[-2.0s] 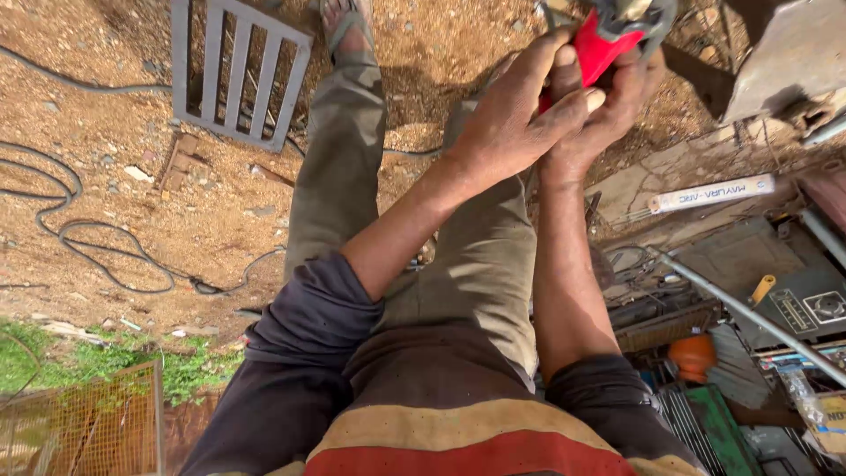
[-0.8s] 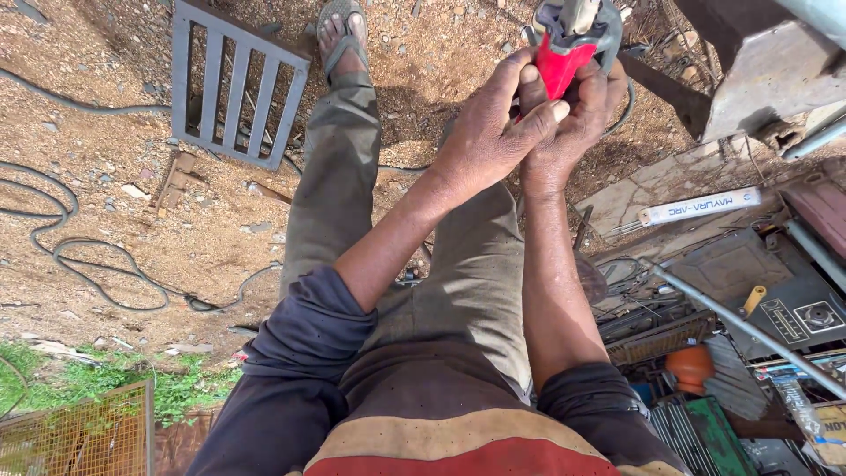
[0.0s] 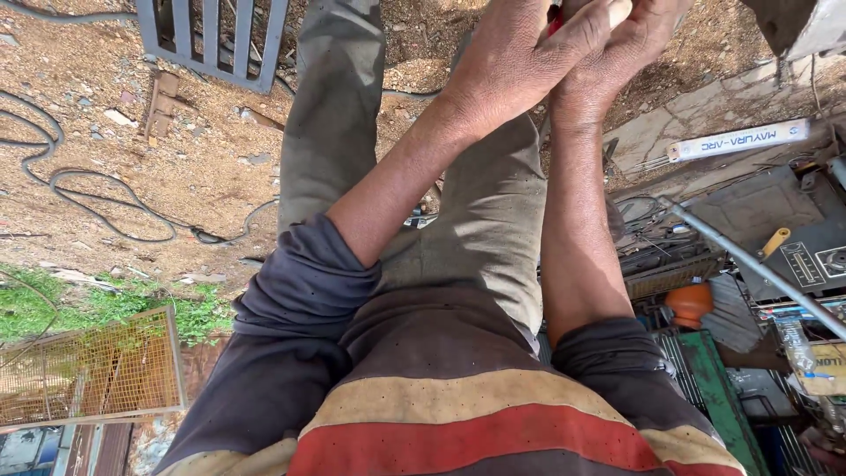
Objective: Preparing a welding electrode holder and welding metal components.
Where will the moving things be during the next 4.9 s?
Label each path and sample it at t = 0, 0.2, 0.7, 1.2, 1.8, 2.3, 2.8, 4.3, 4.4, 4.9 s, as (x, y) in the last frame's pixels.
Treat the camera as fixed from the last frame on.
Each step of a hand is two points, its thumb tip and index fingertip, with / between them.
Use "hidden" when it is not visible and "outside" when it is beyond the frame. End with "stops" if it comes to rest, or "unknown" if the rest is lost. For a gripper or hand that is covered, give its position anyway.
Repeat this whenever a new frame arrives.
red welding electrode holder: (555, 22) outside outside (562, 16) outside outside (553, 18) (547, 18) (547, 17) outside
left hand: (603, 25)/outside (613, 21)/outside (623, 28)/outside (610, 23)/(600, 1) (618, 16)/outside (616, 26)/outside (605, 15)/outside (600, 28)/outside (600, 25)/outside (607, 13)/outside
right hand: (596, 3)/outside outside outside (609, 5)/outside outside outside outside (600, 1)/outside outside outside

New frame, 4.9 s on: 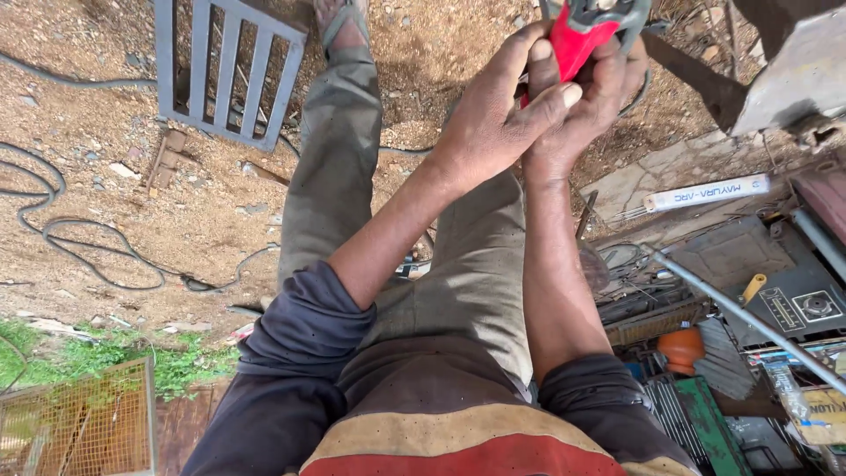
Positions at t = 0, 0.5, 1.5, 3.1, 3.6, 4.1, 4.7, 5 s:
red welding electrode holder: (576, 44) (576, 47) (621, 225) (672, 263) hidden hidden (751, 140) (759, 144)
left hand: (575, 100)/(547, 18) (572, 101)/(545, 28) (497, 234)/(483, 188) (744, 276)/(710, 253) unknown
right hand: (547, 50)/(591, 23) (545, 52)/(581, 35) (600, 227)/(623, 217) (689, 222)/(678, 228) unknown

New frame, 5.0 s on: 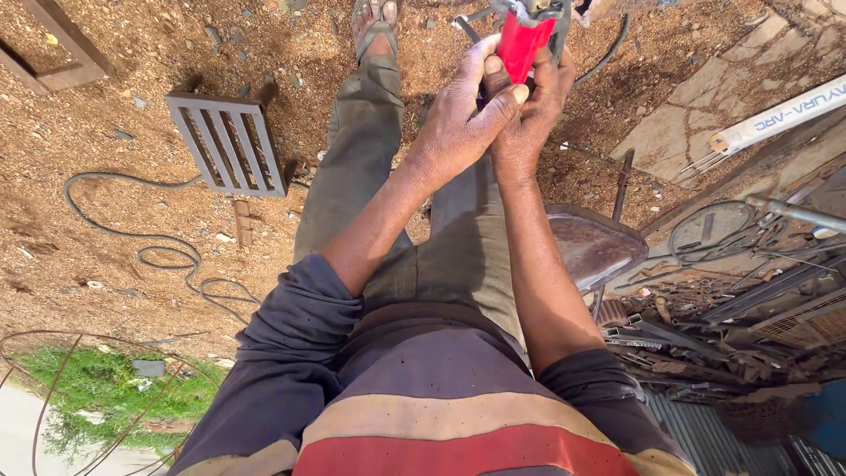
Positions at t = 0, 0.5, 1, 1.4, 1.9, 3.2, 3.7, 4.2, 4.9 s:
red welding electrode holder: (522, 44) (517, 46) (531, 103) (621, 214) (592, 322) hidden hidden hidden outside
left hand: (521, 92)/(498, 32) (515, 95)/(493, 32) (527, 132)/(509, 75) (488, 203)/(482, 153) (470, 207)/(460, 173) unknown
right hand: (494, 62)/(520, 38) (492, 68)/(518, 42) (520, 109)/(540, 87) (602, 218)/(616, 207) (581, 306)/(581, 311) (770, 172)/(760, 175) (759, 162)/(752, 163) (789, 132)/(785, 132) (833, 102)/outside

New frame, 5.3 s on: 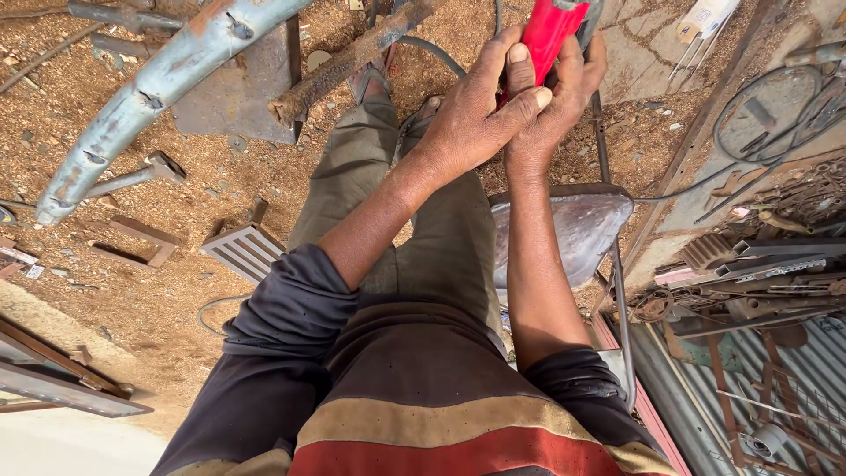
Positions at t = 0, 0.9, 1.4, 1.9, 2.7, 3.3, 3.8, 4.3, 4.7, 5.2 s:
red welding electrode holder: (550, 29) (550, 30) (553, 23) (554, 145) (577, 154) (551, 108) (527, 65) (543, 27) (546, 24) (573, 135)
left hand: (544, 98)/(516, 23) (544, 96)/(514, 21) (548, 89)/(521, 13) (495, 166)/(482, 128) (441, 195)/(429, 157) (504, 135)/(496, 99) (503, 138)/(486, 75) (500, 143)/(481, 80) (501, 141)/(486, 77) (443, 170)/(431, 125)
right hand: (524, 53)/(561, 24) (525, 51)/(562, 25) (528, 44)/(563, 19) (601, 139)/(609, 115) (562, 163)/(570, 153) (509, 86)/(518, 102) (521, 45)/(540, 48) (512, 49)/(542, 23) (515, 43)/(545, 21) (613, 120)/(600, 117)

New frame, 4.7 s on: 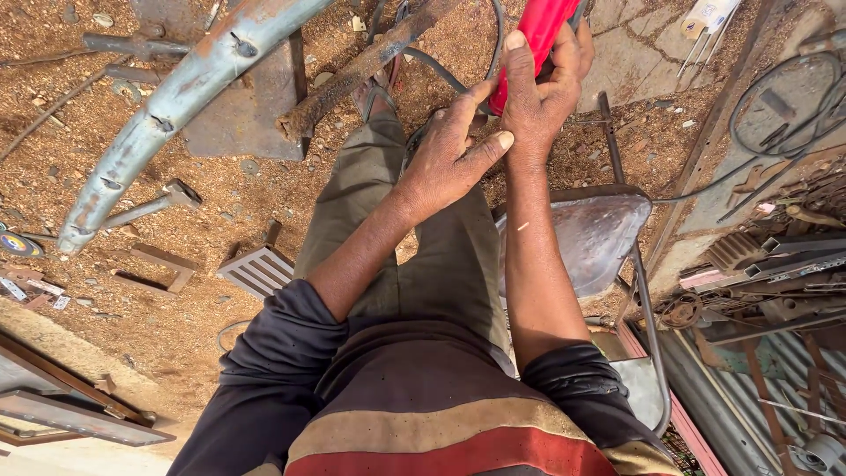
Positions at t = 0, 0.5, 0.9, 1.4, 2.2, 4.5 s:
red welding electrode holder: (545, 21) (578, 128) (672, 228) (555, 277) (537, 259) hidden
left hand: (506, 141)/(487, 79) (449, 175)/(435, 132) (407, 202)/(395, 173) (411, 218)/(396, 187) (412, 230)/(405, 201) (453, 268)/(423, 261)
right hand: (515, 43)/(544, 18) (622, 112)/(607, 111) (645, 220)/(655, 223) (549, 277)/(551, 277) (531, 251)/(534, 250) (830, 27)/(829, 27)

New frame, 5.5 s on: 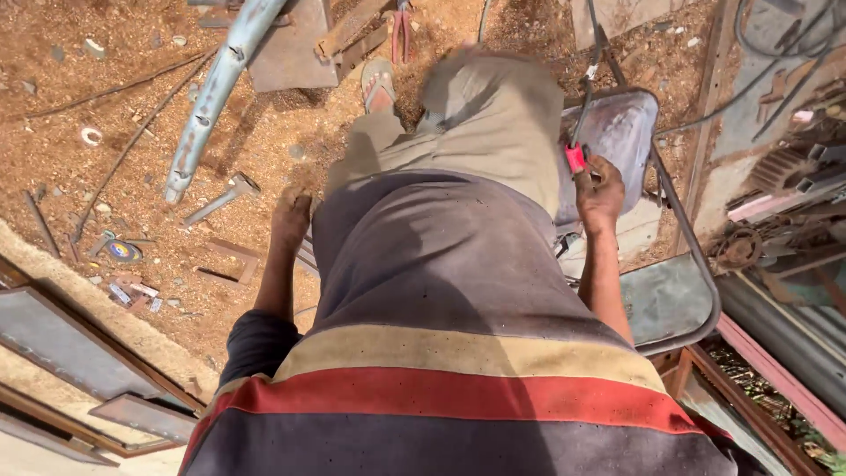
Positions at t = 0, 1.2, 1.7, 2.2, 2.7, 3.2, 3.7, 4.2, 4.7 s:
left hand: (310, 193)/(311, 193) (307, 137)/(301, 131) (288, 136)/(282, 137) (288, 120)/(282, 120) (340, 53)/(330, 43) outside outside (495, 21)/(474, 19) (538, 26)/(507, 26)
right hand: (582, 167)/(595, 156) (555, 184)/(568, 175) (492, 225)/(503, 220) (484, 207)/(494, 201) (563, 142)/(573, 135) (772, 53)/(771, 52) (615, 141)/(626, 138) (569, 149)/(579, 129) (576, 125)/(571, 116)

